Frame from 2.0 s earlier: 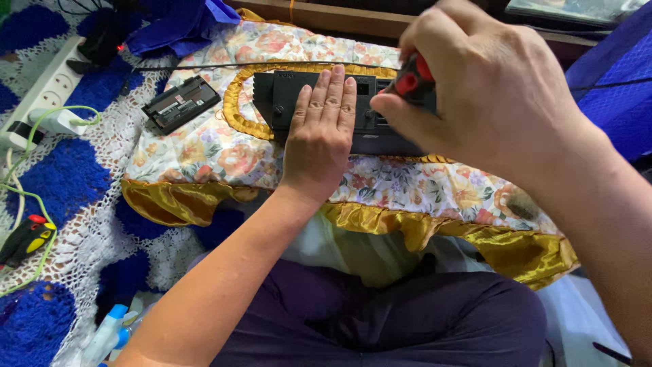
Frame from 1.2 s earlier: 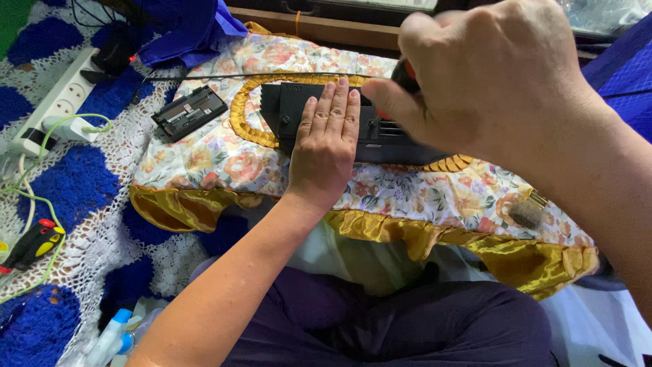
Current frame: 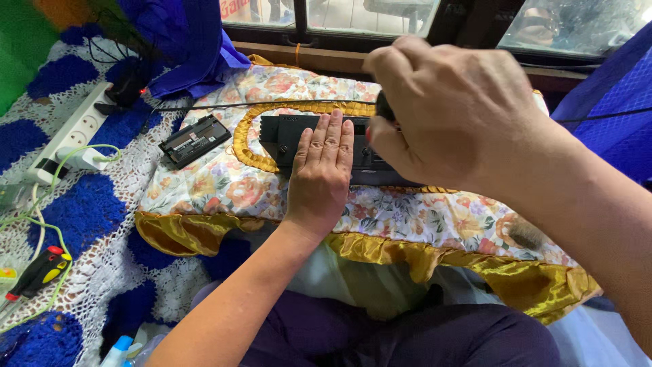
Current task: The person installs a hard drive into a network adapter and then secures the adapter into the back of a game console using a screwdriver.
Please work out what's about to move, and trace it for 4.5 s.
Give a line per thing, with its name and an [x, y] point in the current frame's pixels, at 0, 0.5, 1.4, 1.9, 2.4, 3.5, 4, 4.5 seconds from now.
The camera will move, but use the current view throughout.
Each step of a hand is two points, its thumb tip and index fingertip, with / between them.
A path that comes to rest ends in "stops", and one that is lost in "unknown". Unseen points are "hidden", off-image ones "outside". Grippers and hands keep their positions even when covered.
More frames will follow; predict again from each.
red and black screwdriver: [381, 114] [383, 116] [385, 121] [385, 123] [393, 117] [391, 117] [391, 127] [385, 120]
right hand: [371, 118]/[398, 80] [366, 122]/[407, 88] [367, 129]/[407, 107] [367, 128]/[410, 96] [374, 128]/[423, 86] [377, 124]/[430, 87] [371, 137]/[429, 101] [371, 129]/[422, 93]

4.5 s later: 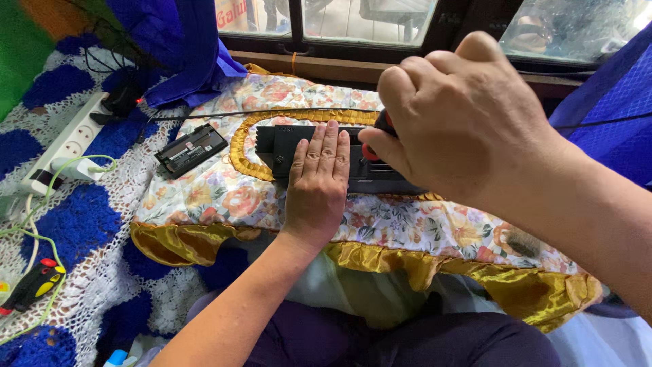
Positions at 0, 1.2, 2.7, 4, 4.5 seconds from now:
red and black screwdriver: [379, 133] [381, 143] [293, 120] [256, 132] hidden
left hand: [337, 169]/[342, 131] [339, 170]/[344, 131] [345, 173]/[348, 143] [344, 175]/[350, 158] [346, 174]/[352, 163]
right hand: [365, 141]/[414, 106] [383, 157]/[399, 129] [298, 136]/[290, 94] [232, 127]/[243, 91] [230, 144]/[249, 103]

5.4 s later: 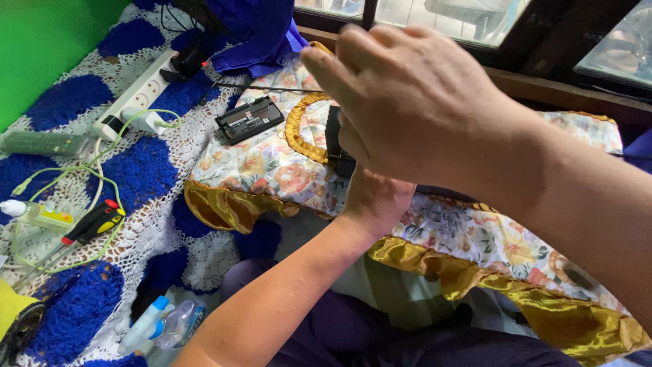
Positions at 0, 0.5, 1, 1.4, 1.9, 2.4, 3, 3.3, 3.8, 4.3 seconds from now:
left hand: [408, 172]/[419, 151] [410, 169]/[420, 153] [407, 171]/[419, 149] [408, 170]/[420, 152] [407, 169]/[419, 145] [409, 173]/[425, 144] [403, 174]/[418, 153] [407, 173]/[416, 155] [378, 180]/[341, 116] [378, 165]/[365, 114]
right hand: [337, 124]/[327, 67] [335, 128]/[330, 72] [335, 120]/[362, 84] [329, 120]/[352, 84] [339, 126]/[361, 85] [344, 125]/[373, 91] [330, 122]/[359, 90] [334, 123]/[351, 99] [338, 123]/[353, 97] [344, 120]/[337, 84]

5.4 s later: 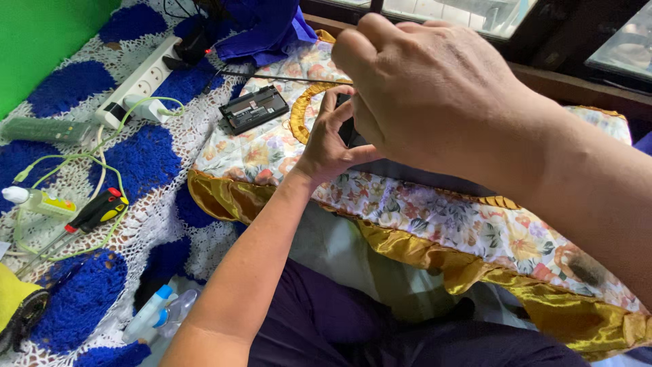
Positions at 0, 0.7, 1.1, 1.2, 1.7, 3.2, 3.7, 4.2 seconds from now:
right hand: [351, 93]/[369, 61] [349, 106]/[376, 62] [351, 97]/[381, 59] [348, 100]/[379, 59] [354, 103]/[378, 55] [346, 101]/[384, 58] [357, 105]/[379, 54] [351, 100]/[364, 68]

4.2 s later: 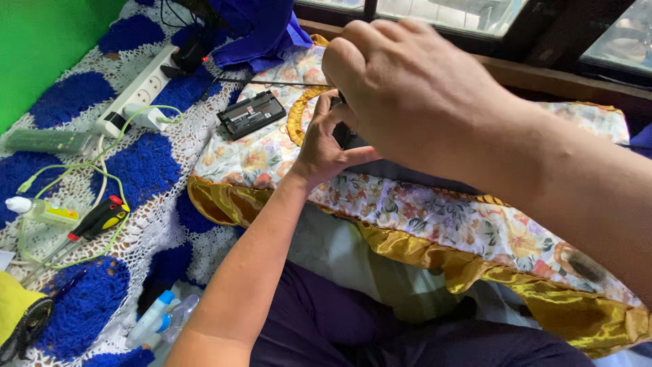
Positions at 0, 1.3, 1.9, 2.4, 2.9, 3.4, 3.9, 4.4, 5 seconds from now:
red and black screwdriver: [343, 99] hidden [358, 99] [351, 103] [466, 77] [595, 47] [547, 130] [522, 131] [489, 118]
left hand: [381, 156]/[367, 116] [382, 157]/[370, 118] [384, 159]/[370, 113] [387, 165]/[370, 109] [385, 160]/[380, 117] [394, 178]/[424, 105] [391, 143]/[423, 95] [399, 140]/[421, 96] [397, 143]/[422, 95]
right hand: [340, 101]/[351, 69] [345, 107]/[356, 69] [339, 118]/[372, 60] [354, 108]/[361, 70] [358, 113]/[361, 69] [631, 37]/[636, 30] [564, 117]/[594, 105] [528, 122]/[558, 113] [479, 128]/[513, 93]

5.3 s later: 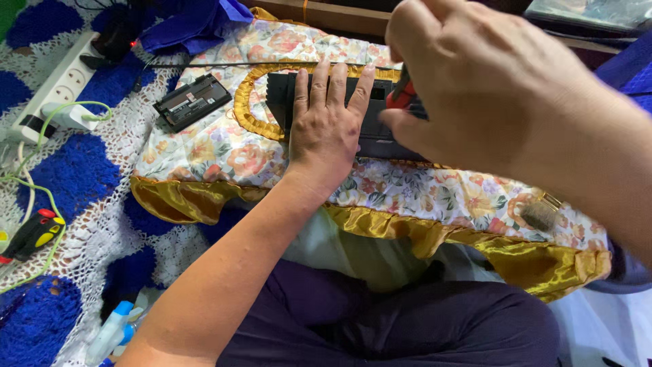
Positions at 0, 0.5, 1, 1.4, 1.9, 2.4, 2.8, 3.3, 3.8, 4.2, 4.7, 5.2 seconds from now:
red and black screwdriver: [403, 90] [427, 76] [309, 90] [300, 90] [275, 76] [267, 80] [267, 90] [274, 87] [273, 84] [293, 65] [548, 84] [535, 143]
black game console: [375, 117] [375, 117] [375, 117] [375, 117] [375, 117] [375, 117] [375, 117] [375, 117] [375, 117] [375, 117] [378, 146] [383, 175]
left hand: [350, 118]/[368, 63] [341, 118]/[361, 70] [363, 138]/[364, 107] [363, 135]/[363, 105] [362, 133]/[360, 112] [360, 143]/[363, 108] [361, 139]/[361, 104] [358, 135]/[358, 102] [359, 134]/[358, 99] [353, 138]/[355, 104] [353, 170]/[272, 112] [261, 151]/[274, 132]
right hand: [397, 106]/[427, 49] [421, 79]/[449, 38] [318, 100]/[309, 59] [310, 99]/[305, 62] [270, 95]/[266, 40] [266, 106]/[247, 20] [272, 119]/[258, 54] [277, 98]/[266, 26] [269, 102]/[251, 24] [313, 88]/[312, 32] [523, 97]/[551, 69] [532, 148]/[544, 135]

